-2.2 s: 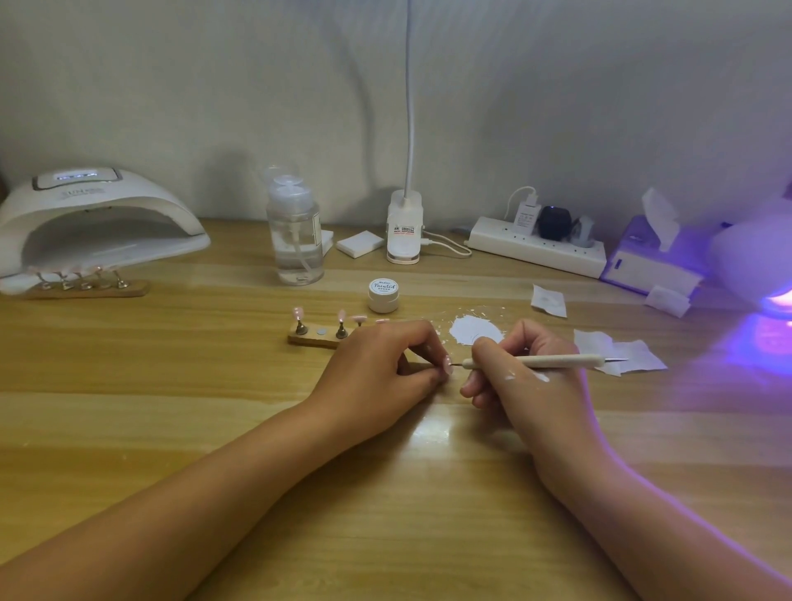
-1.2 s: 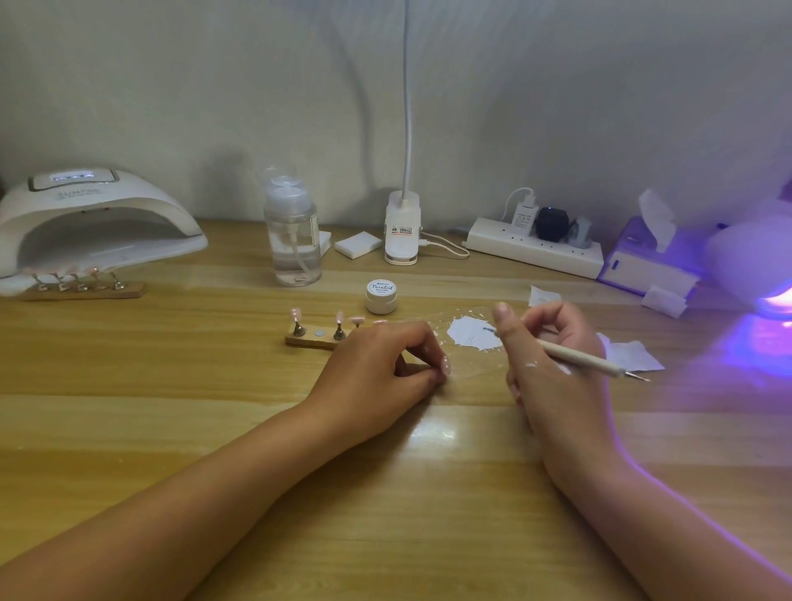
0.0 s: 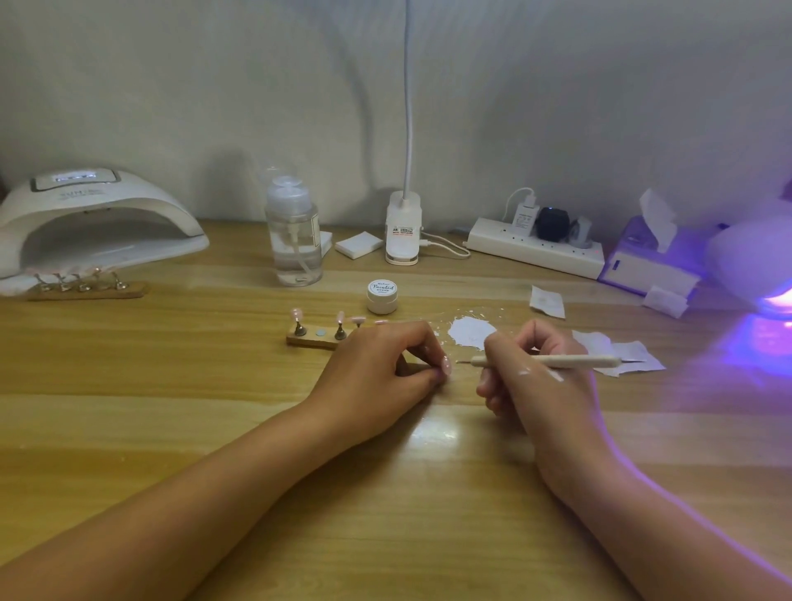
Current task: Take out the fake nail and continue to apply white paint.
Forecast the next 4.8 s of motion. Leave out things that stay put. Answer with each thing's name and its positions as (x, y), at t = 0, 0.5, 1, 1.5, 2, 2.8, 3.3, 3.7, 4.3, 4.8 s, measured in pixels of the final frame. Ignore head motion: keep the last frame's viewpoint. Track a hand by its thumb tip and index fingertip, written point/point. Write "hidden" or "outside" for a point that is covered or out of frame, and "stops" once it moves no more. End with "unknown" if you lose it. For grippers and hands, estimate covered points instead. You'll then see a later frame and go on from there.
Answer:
white dotting tool: (548, 362) (538, 365) (537, 366) (538, 364) (538, 364) (537, 366) (534, 363) (577, 358) (523, 368) (524, 367)
pink fake nail on metal stand: (444, 367) (445, 367) (444, 367) (444, 366) (444, 366) (445, 366) (445, 368) (446, 367) (357, 266) (318, 318)
left hand: (446, 372)/(449, 373) (444, 372)/(447, 373) (443, 372)/(447, 372) (445, 372)/(448, 372) (444, 374)/(447, 374) (446, 372)/(449, 374) (443, 373)/(448, 373) (444, 374)/(451, 376) (371, 276)/(366, 272) (328, 322)/(322, 321)
right hand: (484, 343)/(508, 358) (474, 361)/(492, 374) (474, 361)/(498, 371) (476, 354)/(497, 367) (476, 354)/(493, 365) (479, 360)/(496, 376) (474, 345)/(493, 364) (533, 295)/(541, 323) (487, 332)/(503, 345) (485, 334)/(494, 345)

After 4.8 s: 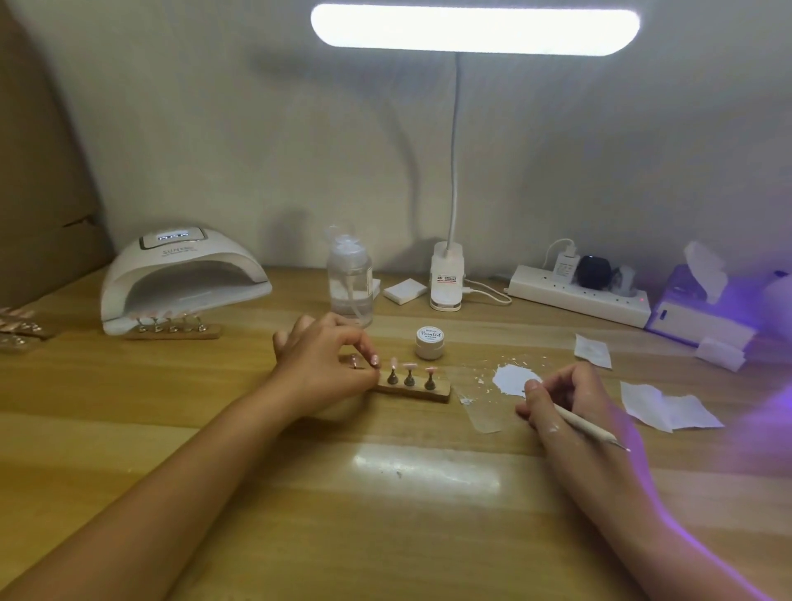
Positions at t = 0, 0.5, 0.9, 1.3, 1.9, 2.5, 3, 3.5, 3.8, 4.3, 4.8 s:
white dotting tool: (573, 419) (576, 421) (574, 421) (597, 404) (575, 391) (569, 394) (592, 397) (594, 403) (590, 407) stops
pink fake nail on metal stand: (392, 372) (392, 372) (393, 374) (485, 396) (499, 412) stops
left hand: (381, 367)/(376, 366) (397, 366)/(386, 348) (400, 373)/(393, 369) (486, 403)/(488, 401) (496, 422)/(514, 397) (498, 419)/(501, 420) (491, 416)/(500, 418) stops
right hand: (532, 384)/(541, 395) (533, 382)/(543, 392) (530, 383)/(539, 396) (539, 366)/(554, 370) (542, 369)/(560, 390) (534, 376)/(551, 390) (559, 384)/(577, 398) (522, 365)/(538, 382) (521, 393)/(543, 406) stops

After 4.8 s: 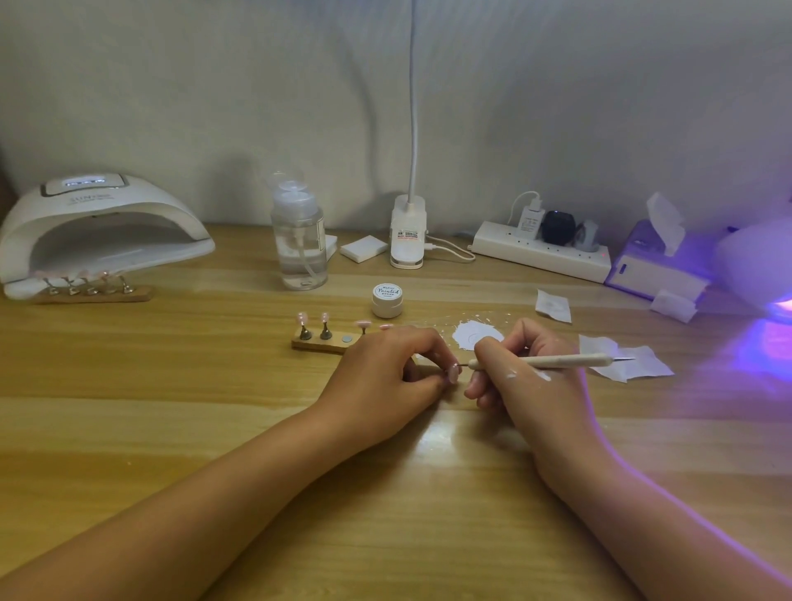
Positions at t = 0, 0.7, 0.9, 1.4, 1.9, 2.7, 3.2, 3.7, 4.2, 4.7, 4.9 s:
white dotting tool: (546, 362) (545, 363) (551, 362) (554, 372) (549, 367) (547, 367) (545, 366) (581, 364) (530, 345) (523, 349) (521, 350)
right hand: (475, 354)/(496, 364) (475, 354)/(497, 365) (479, 337)/(498, 358) (481, 321)/(508, 337) (480, 362)/(499, 371) (478, 362)/(495, 371) (475, 364)/(495, 374) (506, 303)/(530, 334) (500, 328)/(516, 345) (492, 331)/(506, 347) (492, 332)/(506, 346)

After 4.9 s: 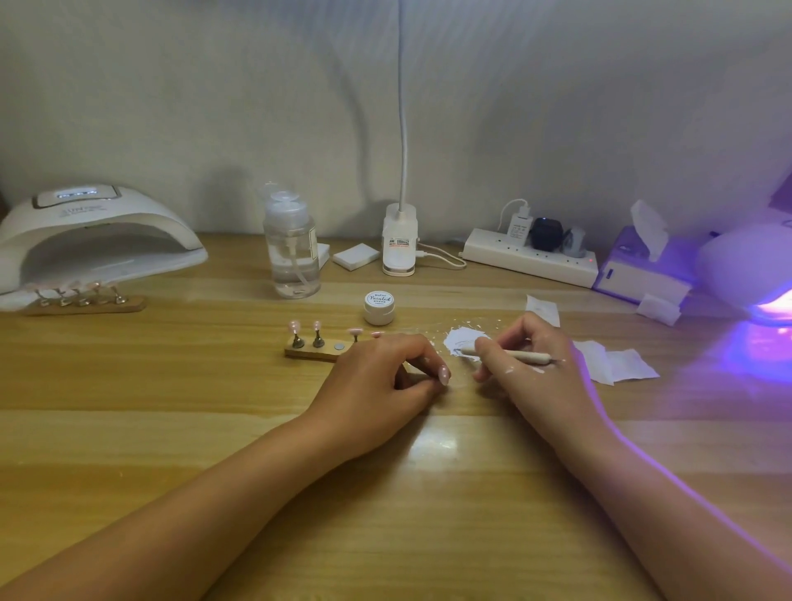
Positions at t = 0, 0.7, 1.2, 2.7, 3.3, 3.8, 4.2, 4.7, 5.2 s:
white dotting tool: (510, 354) (539, 370) (531, 370) (534, 370) (541, 371) (539, 370) stops
right hand: (482, 337)/(496, 351) (468, 356)/(484, 370) (462, 353)/(479, 371) (463, 367)/(479, 377) (472, 363)/(486, 375) (470, 370)/(486, 386) stops

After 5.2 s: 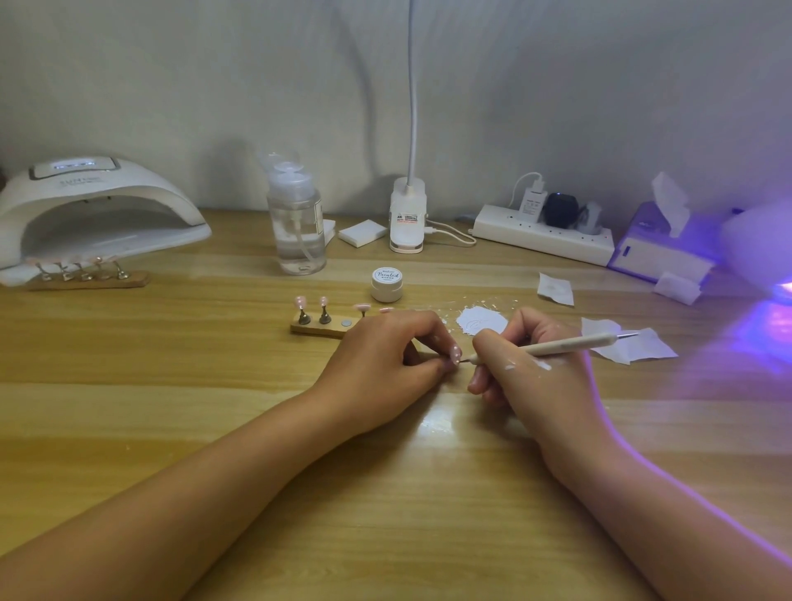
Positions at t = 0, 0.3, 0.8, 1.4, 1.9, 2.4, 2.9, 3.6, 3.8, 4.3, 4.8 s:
white dotting tool: (549, 347) (550, 347) (581, 353) (553, 354) (573, 356) (526, 363) (526, 362) (541, 334) (541, 333) (550, 326) (551, 328)
pink fake nail on metal stand: (455, 356) (456, 356) (453, 355) (345, 230) (376, 278) (435, 302) (417, 297) (339, 310) stops
pink fake nail on metal stand: (363, 310) (363, 310) (363, 310) (363, 310) (363, 310) (363, 310) (363, 310) (363, 310) (363, 310) (360, 313) (463, 347)
left hand: (450, 361)/(459, 363) (450, 361)/(461, 363) (443, 362)/(458, 360) (357, 252)/(357, 239) (387, 289)/(383, 282) (442, 317)/(438, 305) (422, 308)/(421, 303) (351, 315)/(346, 313) (352, 314)/(347, 306) (371, 321)/(368, 314) (465, 361)/(465, 355)
right hand: (477, 349)/(498, 360) (480, 348)/(501, 358) (522, 290)/(531, 316) (503, 305)/(515, 326) (487, 299)/(506, 320) (492, 320)/(481, 315) (498, 321)/(481, 311) (516, 301)/(505, 289) (516, 299)/(502, 291) (528, 291)/(513, 284) (515, 310)/(527, 318)

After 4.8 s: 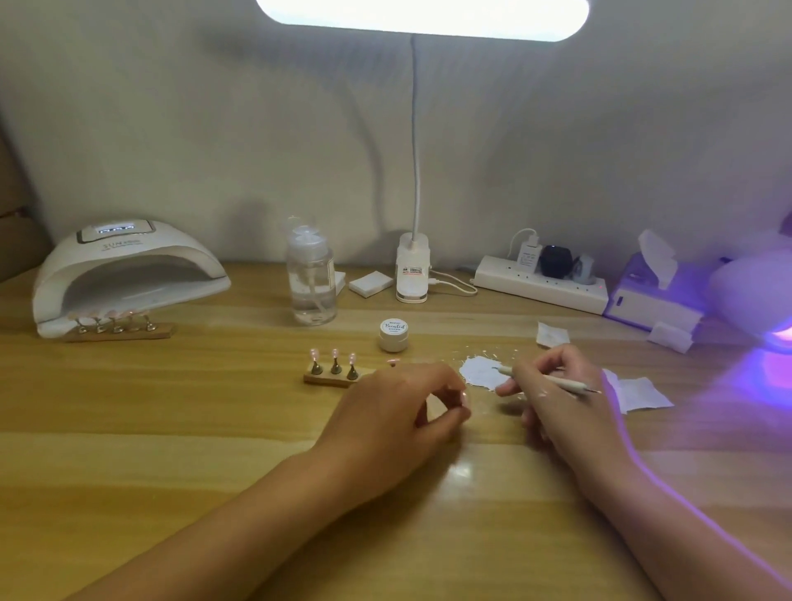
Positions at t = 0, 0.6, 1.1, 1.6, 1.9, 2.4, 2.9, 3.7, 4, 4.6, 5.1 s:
white dotting tool: (548, 379) (539, 383) (554, 383) (545, 393) (541, 395) (538, 395) (542, 395) (556, 382) (546, 385) (538, 399) (540, 400)
left hand: (468, 412)/(467, 407) (465, 416)/(468, 411) (459, 411)/(467, 411) (454, 412)/(457, 412) (457, 413)/(453, 414) (452, 414)/(454, 417) (457, 416)/(455, 416) (451, 410)/(461, 408) (454, 411)/(464, 411) (448, 411)/(454, 411) (451, 411)/(453, 412)
right hand: (514, 362)/(526, 369) (507, 373)/(516, 381) (525, 359)/(539, 378) (473, 366)/(495, 383) (471, 382)/(496, 397) (467, 386)/(493, 400) (472, 383)/(495, 398) (519, 365)/(535, 370) (506, 370)/(519, 383) (479, 362)/(498, 378) (478, 392)/(498, 406)

